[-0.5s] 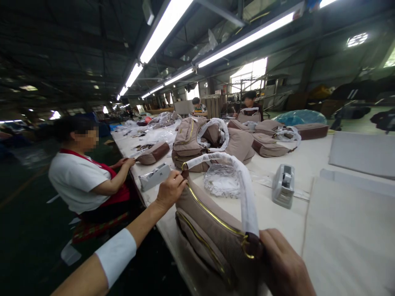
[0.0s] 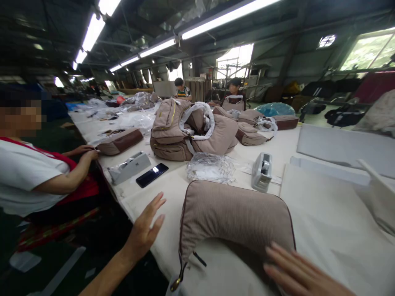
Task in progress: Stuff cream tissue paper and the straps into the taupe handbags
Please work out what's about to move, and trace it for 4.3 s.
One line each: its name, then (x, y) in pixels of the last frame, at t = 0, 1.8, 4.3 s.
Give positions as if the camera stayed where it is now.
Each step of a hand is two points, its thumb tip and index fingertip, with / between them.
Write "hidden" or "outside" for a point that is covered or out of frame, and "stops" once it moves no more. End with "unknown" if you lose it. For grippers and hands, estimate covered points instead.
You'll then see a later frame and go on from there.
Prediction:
taupe handbag with wrapped handle: (238, 218) (302, 157) (282, 154)
left hand: (166, 219)/(171, 204) (272, 188)/(254, 174) outside
right hand: (270, 268)/(254, 239) (306, 152)/(299, 153) outside

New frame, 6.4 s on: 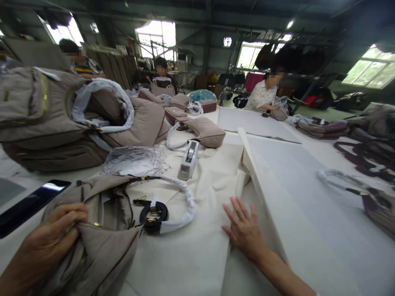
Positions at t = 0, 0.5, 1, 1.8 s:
taupe handbag with wrapped handle: (93, 238) (97, 249) (94, 250) (92, 248)
cream tissue paper sheet: (238, 206) (257, 212) (269, 218) (267, 212)
left hand: (81, 223)/(88, 221) (105, 216)/(111, 218) (131, 220)/(138, 211) (220, 270)/(222, 287)
right hand: (229, 220)/(226, 205) (292, 221)/(293, 226) (293, 214)/(292, 205) (226, 234)/(229, 238)

